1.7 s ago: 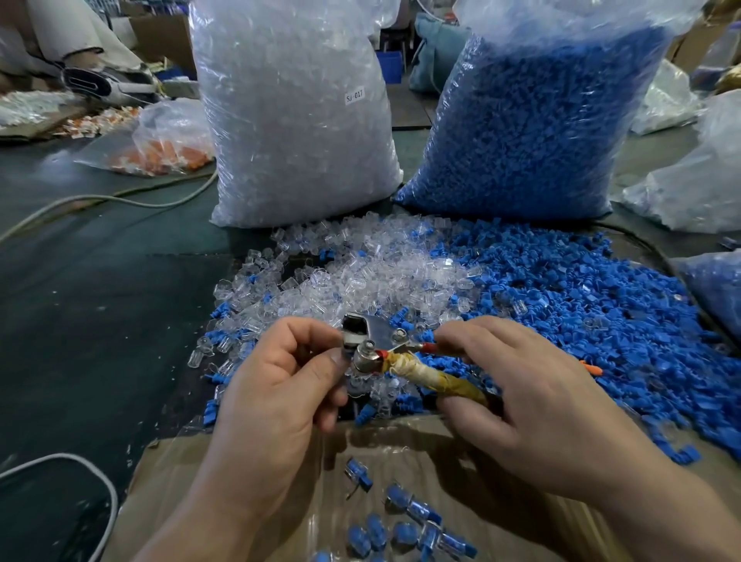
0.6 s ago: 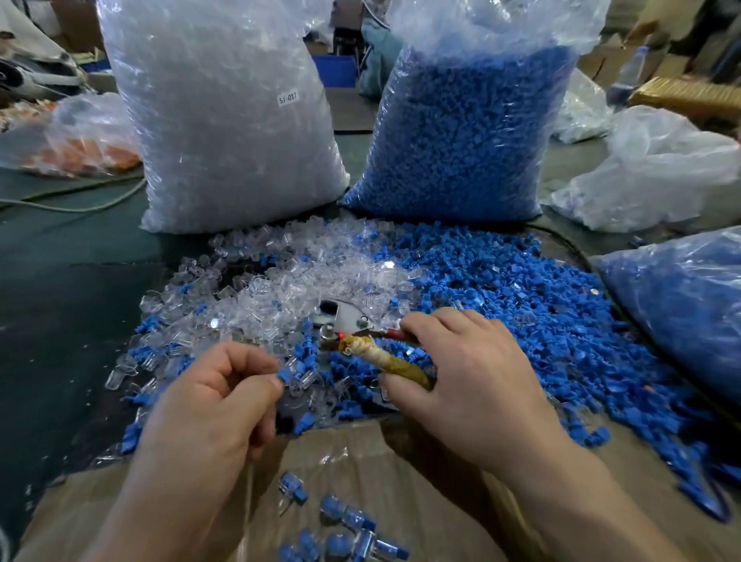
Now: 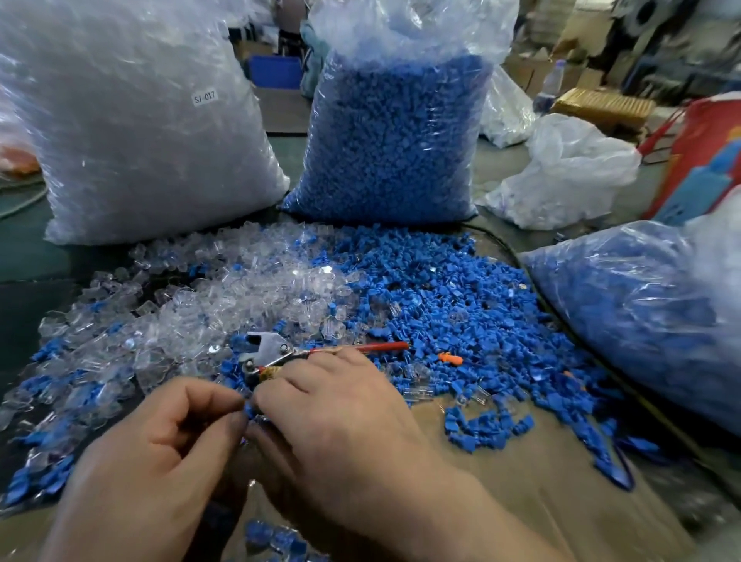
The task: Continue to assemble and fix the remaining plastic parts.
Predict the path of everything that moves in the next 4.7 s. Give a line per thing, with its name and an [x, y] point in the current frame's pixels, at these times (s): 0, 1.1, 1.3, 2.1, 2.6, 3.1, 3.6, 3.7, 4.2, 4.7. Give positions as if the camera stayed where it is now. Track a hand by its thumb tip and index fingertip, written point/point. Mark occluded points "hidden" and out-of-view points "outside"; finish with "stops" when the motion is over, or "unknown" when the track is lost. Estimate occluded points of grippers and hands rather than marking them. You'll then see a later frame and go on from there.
small blue plastic clip: hidden hidden hidden [236, 389] [249, 404] [239, 390] [245, 401] [246, 401] [239, 397] [231, 393]
small clear plastic cap: hidden hidden hidden hidden [261, 376] [262, 378] [253, 390] [254, 390] hidden hidden
left hand: [210, 425]/[206, 395] [235, 493]/[240, 485] [234, 435]/[228, 407] [233, 402]/[223, 351] [240, 421]/[247, 364] [234, 400]/[222, 360] [236, 417]/[239, 362] [236, 419]/[239, 365] [224, 410]/[238, 383] [223, 410]/[226, 382]
right hand: [251, 416]/[266, 409] [227, 440]/[264, 387] [216, 434]/[245, 393] [269, 370]/[272, 388] [256, 386]/[246, 395] [261, 395]/[264, 393] [250, 411]/[253, 402] [251, 413]/[245, 397] [240, 412]/[228, 401] [251, 397]/[249, 367]

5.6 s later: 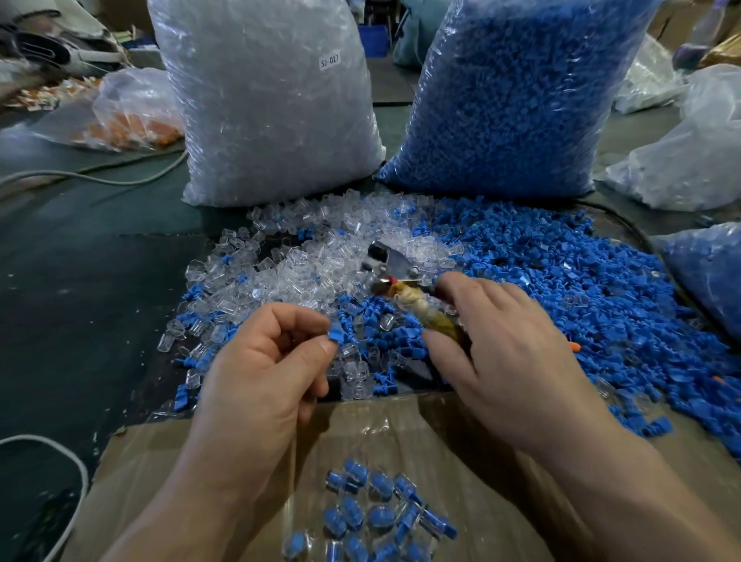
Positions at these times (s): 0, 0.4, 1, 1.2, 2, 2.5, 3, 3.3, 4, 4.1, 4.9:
pliers with red and taped yellow handles: [415, 294] [383, 340] [383, 344] [386, 339] [405, 323] [410, 329] stops
small blue plastic clip: [336, 334] [321, 329] [319, 331] [322, 325] [356, 351] [360, 381] [364, 421] [356, 469] hidden hidden hidden
left hand: [326, 347]/[329, 331] [317, 340]/[320, 322] [310, 344]/[313, 322] [317, 333]/[316, 321] [355, 354]/[354, 331] [350, 340]/[356, 357] [363, 418]/[360, 402] [357, 460]/[345, 455] [370, 388]/[374, 370] [370, 391]/[371, 377] [338, 375]/[340, 337]
right hand: [420, 325]/[426, 289] [407, 378]/[396, 321] [382, 385]/[389, 342] [387, 380]/[390, 326] [394, 349]/[410, 307] [377, 363]/[386, 375] [395, 390]/[430, 426] [374, 410]/[422, 393] [369, 377]/[376, 374] [370, 378]/[377, 377] [369, 362]/[372, 358]

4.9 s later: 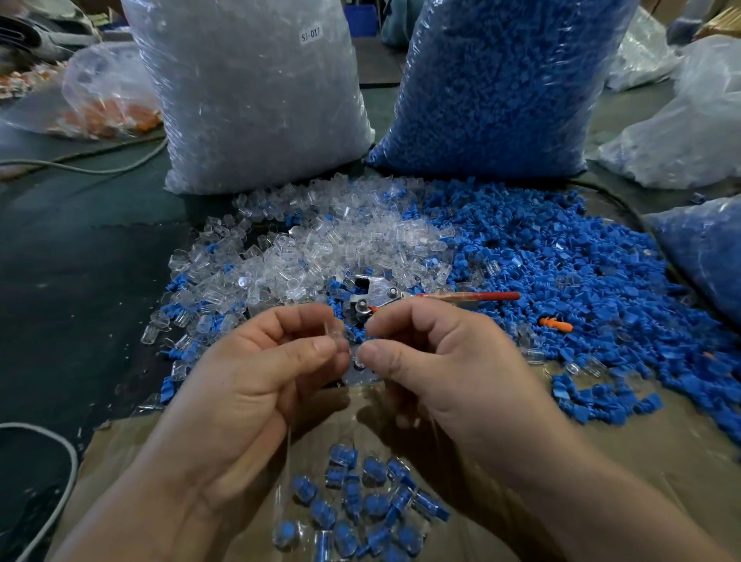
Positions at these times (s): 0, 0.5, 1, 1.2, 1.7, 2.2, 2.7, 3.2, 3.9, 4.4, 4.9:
pliers with red and taped yellow handles: [391, 297] [391, 297] [391, 297] [391, 297] [397, 315] [366, 331] [374, 332] [396, 309] stops
small blue plastic clip: [360, 345] [347, 342] [340, 341] [337, 341] [331, 341] [300, 321] [308, 316] [293, 315] [362, 343] [380, 376] hidden
small clear plastic cap: [337, 333] [341, 349] hidden hidden hidden hidden hidden hidden hidden hidden hidden
left hand: [328, 359]/[330, 322] [333, 342]/[338, 330] [344, 354]/[359, 335] [349, 344]/[341, 329] [327, 353]/[332, 340] [298, 331]/[300, 309] [296, 330]/[305, 315] [288, 325]/[296, 313] [354, 342]/[362, 327] [380, 390]/[376, 367] [352, 442]/[346, 441]
right hand: [359, 345]/[362, 341] [354, 349]/[347, 344] [358, 341]/[350, 338] [358, 356]/[340, 316] [408, 342]/[424, 291] [397, 366]/[392, 307] [390, 370]/[384, 322] [407, 343]/[423, 292] [375, 337]/[377, 348] [382, 367]/[392, 396] [352, 368]/[373, 340]

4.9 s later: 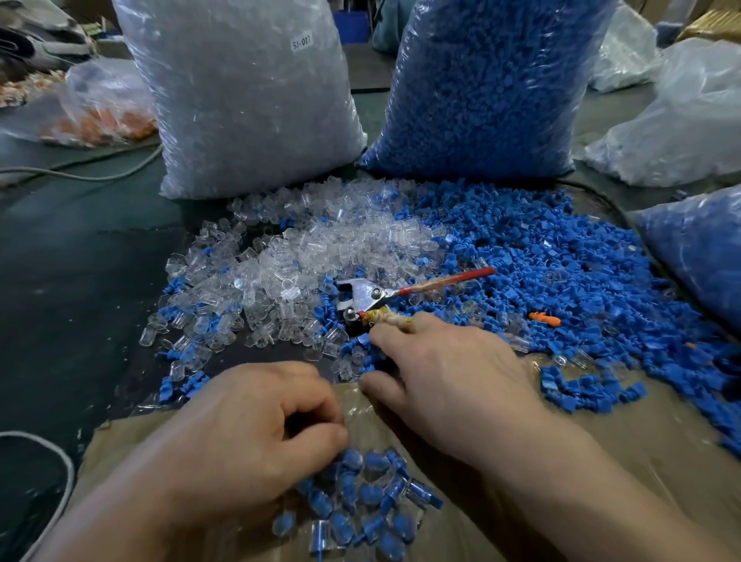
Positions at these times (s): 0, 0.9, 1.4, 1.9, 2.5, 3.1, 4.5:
pliers with red and taped yellow handles: [391, 304] [391, 304] [391, 304] [391, 304] [391, 304] [391, 304] [370, 317]
small blue plastic clip: hidden [354, 364] [350, 354] [345, 342] [352, 331] [351, 332] [306, 308]
small clear plastic cap: hidden hidden [324, 344] [330, 325] [347, 336] hidden hidden
left hand: [349, 431]/[343, 431] [340, 359]/[326, 348] [327, 363]/[333, 329] [338, 353]/[331, 323] [347, 346]/[344, 333] [350, 339]/[349, 333] [300, 324]/[304, 307]
right hand: [348, 362]/[368, 336] [338, 371]/[343, 350] [349, 350]/[370, 353] [354, 345]/[353, 336] [356, 340]/[343, 332] [354, 333]/[336, 323] [378, 353]/[373, 300]

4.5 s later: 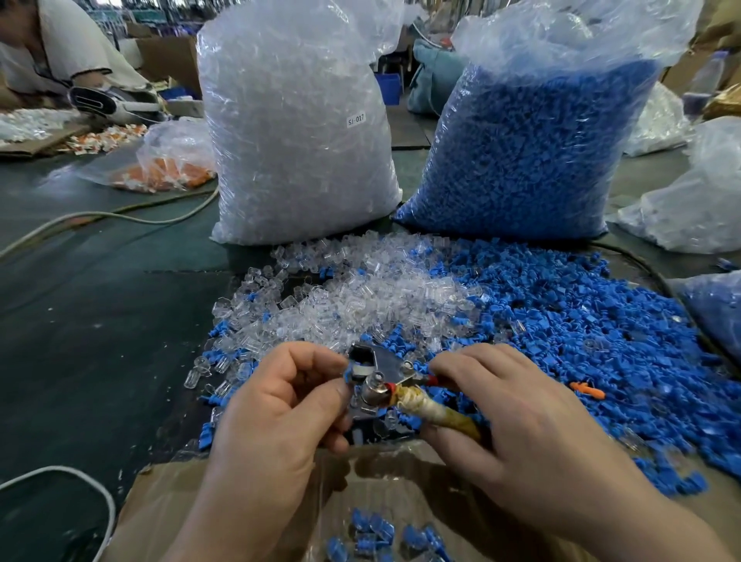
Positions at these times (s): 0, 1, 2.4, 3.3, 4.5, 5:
pliers with red and taped yellow handles: [412, 390] [427, 371] [432, 368] stops
small blue plastic clip: [348, 374] [373, 402] hidden hidden hidden hidden
left hand: [340, 388]/[348, 376] [365, 406]/[374, 395] [400, 492]/[382, 477] [391, 418]/[381, 412] [368, 400]/[375, 390] [380, 404]/[385, 397]
right hand: [420, 431]/[413, 370] [423, 407]/[442, 351] [388, 429]/[414, 385] [390, 405]/[389, 401] [408, 386]/[405, 398] [389, 417]/[376, 404]

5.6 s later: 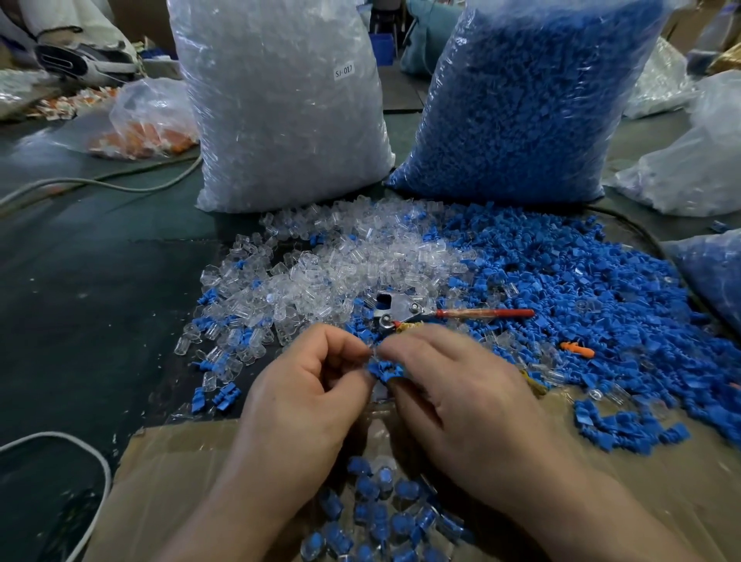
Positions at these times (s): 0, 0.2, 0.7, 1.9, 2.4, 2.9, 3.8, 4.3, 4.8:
pliers with red and taped yellow handles: [419, 317] [419, 317] [421, 319] [407, 352] [412, 351] [430, 327] stops
small blue plastic clip: [373, 366] [368, 365] [363, 355] [343, 340] [348, 339] [367, 356] [374, 424] [379, 472] hidden
left hand: [371, 372]/[372, 350] [365, 375]/[368, 346] [359, 365]/[364, 348] [340, 356]/[344, 338] [342, 351]/[353, 333] [357, 361]/[367, 348] [392, 354]/[387, 363] [382, 446]/[364, 447] [364, 384]/[374, 344]
right hand: [390, 374]/[375, 339] [422, 358]/[442, 282] [430, 346]/[443, 306] [424, 390]/[408, 333] [424, 387]/[418, 339] [428, 358]/[445, 310] [392, 368]/[403, 402] [382, 394]/[408, 372] [360, 380]/[378, 377]

